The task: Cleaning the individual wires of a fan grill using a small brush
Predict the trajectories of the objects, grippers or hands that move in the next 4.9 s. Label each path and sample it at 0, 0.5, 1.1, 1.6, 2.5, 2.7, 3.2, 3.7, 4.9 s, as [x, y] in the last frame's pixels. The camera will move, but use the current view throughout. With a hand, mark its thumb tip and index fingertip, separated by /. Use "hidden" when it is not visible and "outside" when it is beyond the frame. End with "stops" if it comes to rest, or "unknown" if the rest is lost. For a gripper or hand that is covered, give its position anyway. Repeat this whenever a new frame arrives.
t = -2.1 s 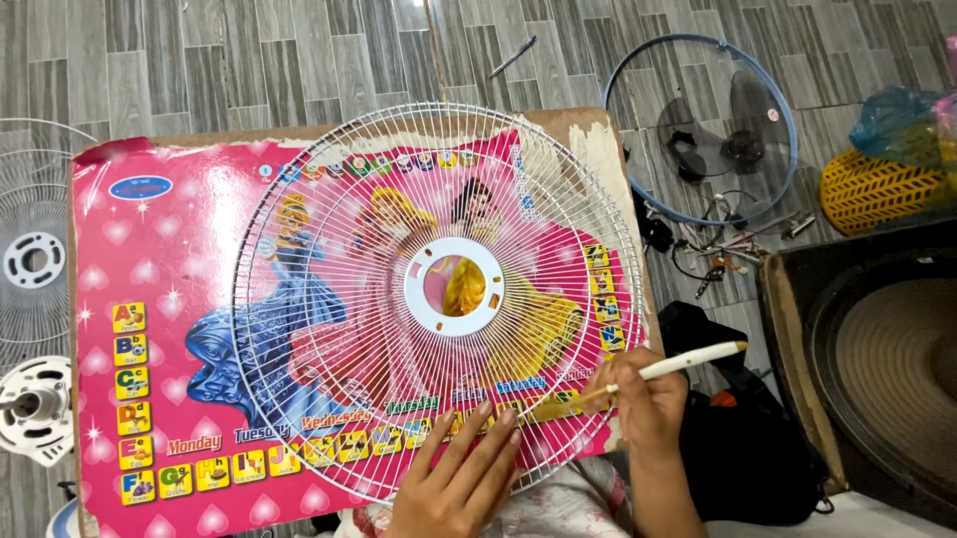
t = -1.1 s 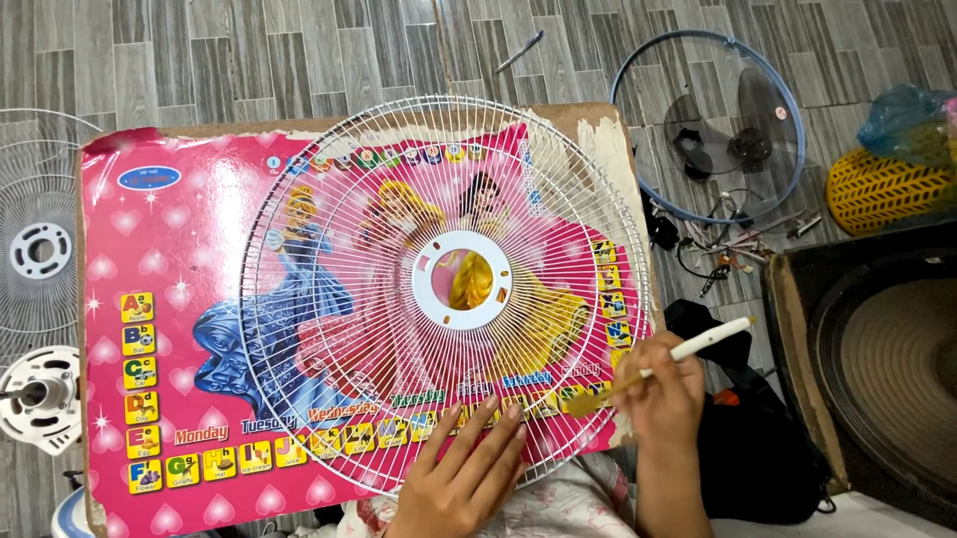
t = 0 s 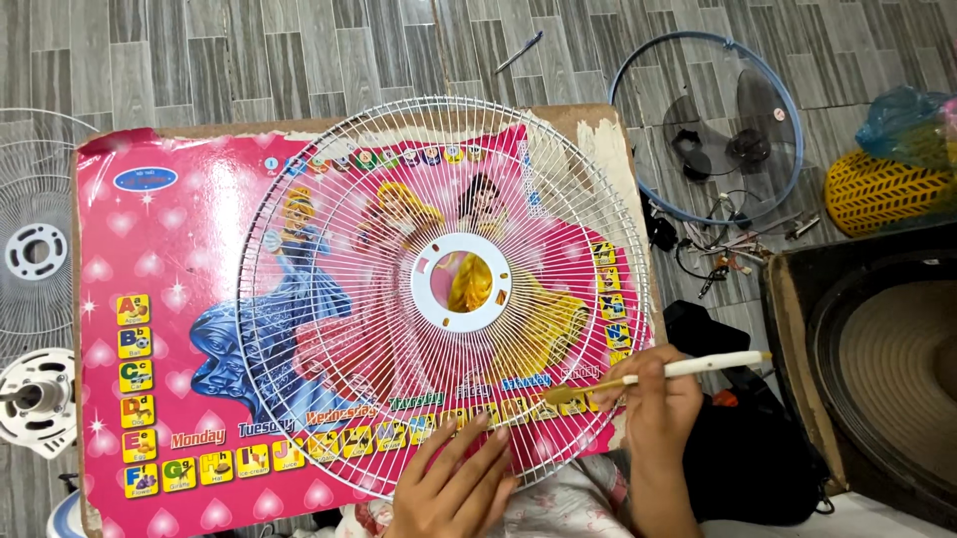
white and yellow toothbrush: [658, 372] [630, 408] [637, 399] [614, 412] [677, 403] [700, 367] [653, 375] [655, 441] [626, 418]
left hand: [516, 476]/[509, 455] [514, 479]/[505, 464] [514, 483]/[505, 465] [514, 481]/[506, 462] [512, 484]/[503, 458] [483, 497]/[458, 430] [428, 482]/[384, 376] [534, 460]/[496, 383] [534, 460]/[495, 392]
right hand: [649, 361]/[634, 369] [601, 406]/[597, 412] [612, 393]/[600, 399] [568, 416]/[580, 406] [648, 387]/[645, 398] [688, 354]/[678, 320] [625, 366]/[620, 349] [621, 451]/[623, 435] [595, 394]/[586, 420]

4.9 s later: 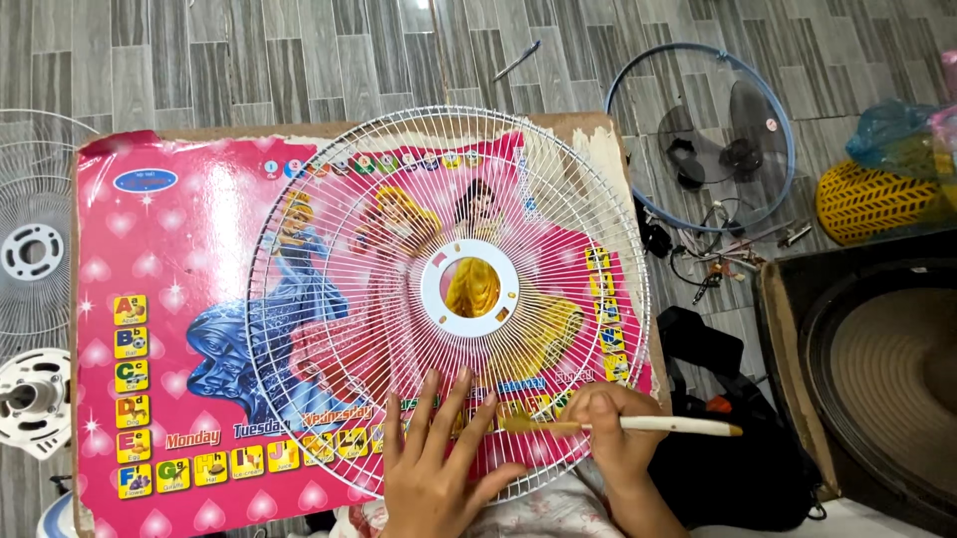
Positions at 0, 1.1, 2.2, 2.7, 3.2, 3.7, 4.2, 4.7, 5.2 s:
white wire fan grill: [470, 287] [469, 285] [469, 280] [472, 281] [477, 282] [466, 306] [466, 302] [471, 287] [474, 277]
white and yellow toothbrush: [622, 423] [628, 425] [637, 419] [646, 408] [634, 420] [629, 414] [647, 401] [646, 394] [664, 380]
left hand: [530, 464]/[493, 396] [529, 463]/[492, 396] [530, 460]/[492, 395] [531, 456]/[496, 391] [534, 464]/[502, 394] [534, 478]/[512, 407] [531, 474]/[509, 405] [537, 456]/[510, 388] [543, 446]/[516, 378]
right hand: [592, 399]/[582, 424] [591, 407]/[588, 437] [615, 399]/[594, 425] [616, 389]/[602, 419] [607, 398]/[595, 422] [583, 418]/[574, 411] [608, 407]/[606, 404] [605, 396]/[636, 385] [625, 383]/[648, 373]

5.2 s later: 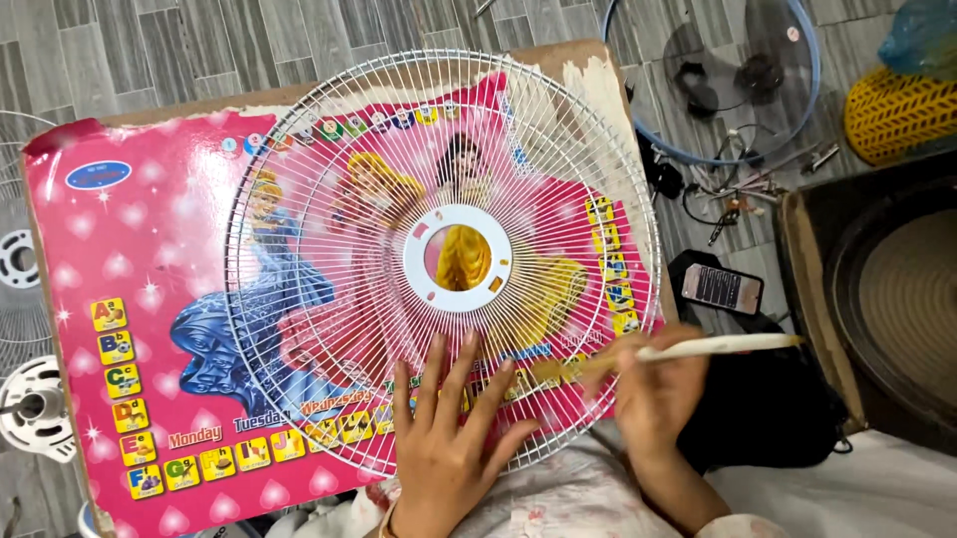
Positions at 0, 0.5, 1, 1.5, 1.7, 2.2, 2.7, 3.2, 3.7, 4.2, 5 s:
white wire fan grill: [456, 257] [460, 257] [450, 254] [453, 257] [452, 258] [432, 262] stops
white and yellow toothbrush: [665, 351] [650, 375] [636, 374] [654, 365] [651, 374] [644, 375] [630, 390] [626, 382] [619, 383] [629, 374] [643, 342]
left hand: [543, 425]/[509, 360] [543, 424]/[509, 359] [534, 422]/[517, 373] [537, 426]/[514, 378] [540, 430]/[516, 379] [539, 425]/[505, 365] [540, 425]/[497, 363] [533, 417]/[500, 369] [534, 417]/[497, 383] [532, 413]/[497, 383] [507, 444]/[464, 369]
right hand: [624, 358]/[649, 345] [602, 384]/[626, 370] [589, 383]/[619, 366] [611, 370]/[637, 358] [602, 385]/[631, 370] [609, 379]/[593, 377] [590, 395]/[574, 395] [588, 389]/[577, 386] [576, 394]/[568, 385] [587, 383]/[576, 380] [622, 325]/[622, 292]

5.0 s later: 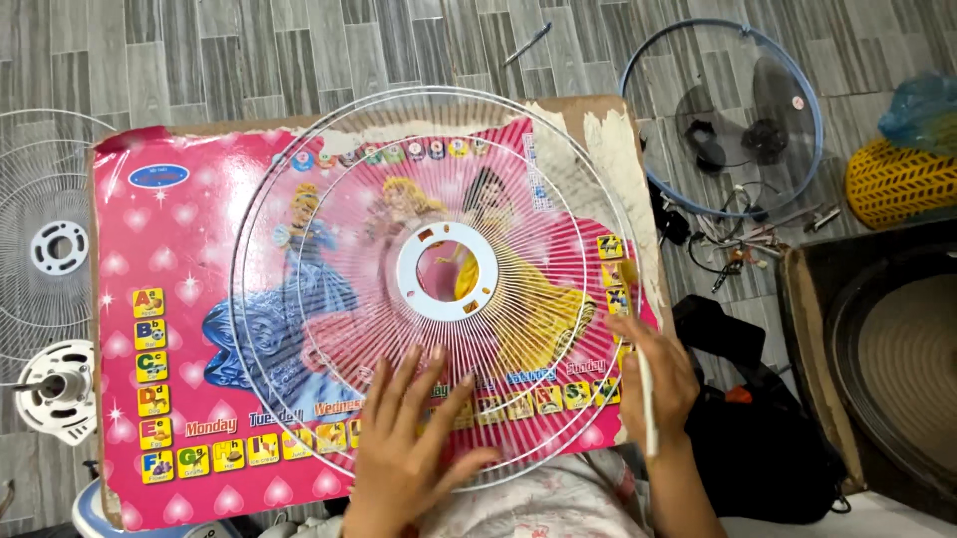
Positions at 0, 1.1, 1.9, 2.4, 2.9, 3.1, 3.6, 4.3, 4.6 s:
white and yellow toothbrush: [643, 366] [605, 435] [624, 409] [649, 389] [641, 382] [679, 349] [668, 351] [620, 409] [585, 433]
left hand: [505, 451]/[470, 373] [524, 445]/[481, 391] [522, 441]/[487, 390] [522, 440]/[488, 391] [522, 439]/[488, 390] [521, 442]/[486, 393] [521, 442]/[487, 393] [525, 440]/[480, 388] [524, 442]/[481, 387]
right hand: [624, 349]/[625, 317] [594, 433]/[577, 429] [616, 408]/[608, 406] [644, 387]/[630, 382] [636, 377]/[626, 376] [683, 342]/[668, 343] [664, 344]/[651, 349] [601, 407]/[597, 403] [561, 434]/[549, 430]

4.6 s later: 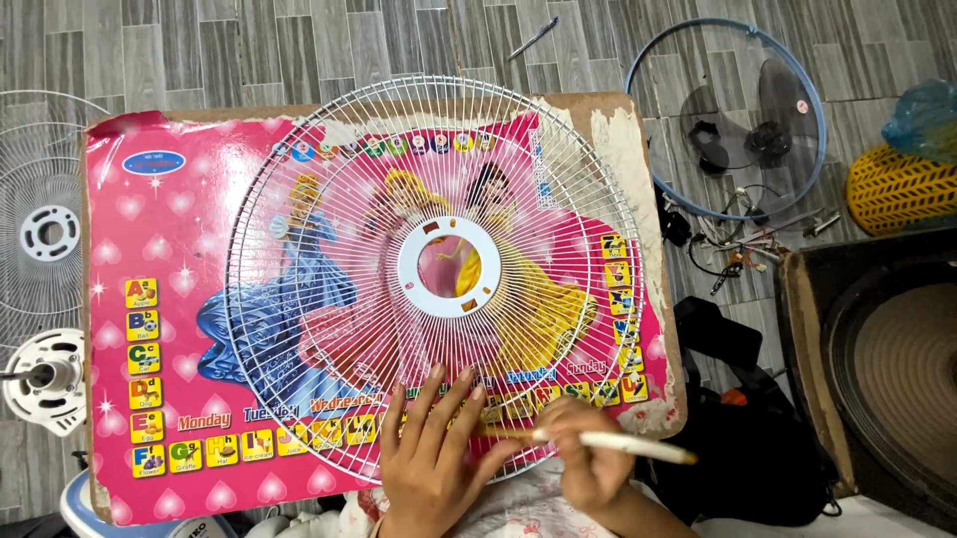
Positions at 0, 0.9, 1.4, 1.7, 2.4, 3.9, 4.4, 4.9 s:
white and yellow toothbrush: [586, 438] [629, 348] [712, 403] [696, 370] [629, 391] [656, 364] [687, 338] [687, 323]
left hand: [523, 445]/[481, 389] [515, 457]/[486, 394] [518, 449]/[499, 396] [524, 445]/[496, 391] stops
right hand: [561, 438]/[549, 433] [597, 358]/[611, 341] [725, 409]/[693, 373] [707, 364]/[684, 362] [629, 385]/[613, 383] [662, 355]/[653, 357] [696, 324]/[677, 330] [690, 313]/[675, 318]

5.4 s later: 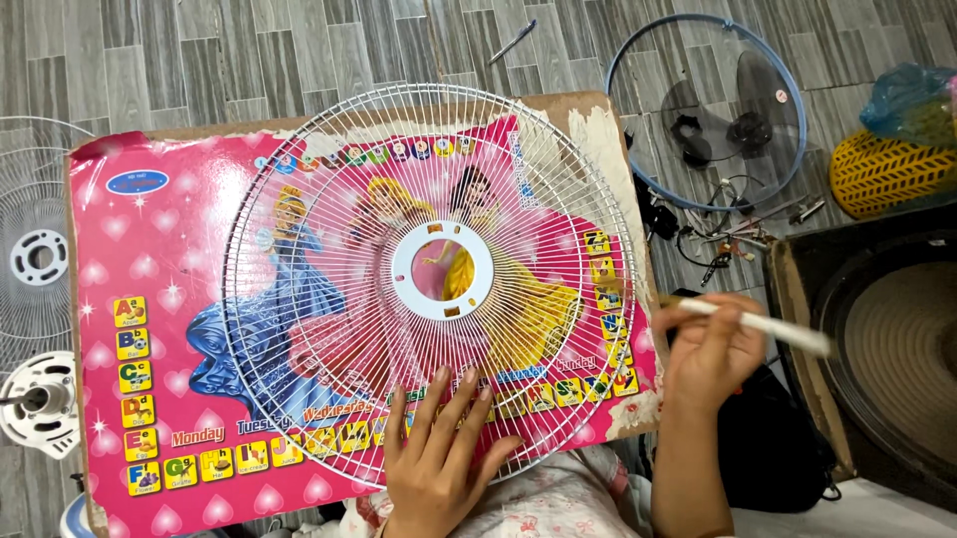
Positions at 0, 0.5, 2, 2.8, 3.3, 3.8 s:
white wire fan grill: [441, 271] [443, 269] [425, 281] stops
white and yellow toothbrush: [718, 312] [624, 325] [650, 362] [618, 383] [601, 387] [609, 376]
left hand: [521, 439]/[489, 390] [503, 433]/[483, 400] [508, 442]/[477, 398] stops
right hand: [725, 307]/[708, 301] [593, 342]/[590, 321] [664, 350]/[651, 361] [627, 376]/[617, 375] [610, 378]/[598, 379] [621, 366]/[606, 368]

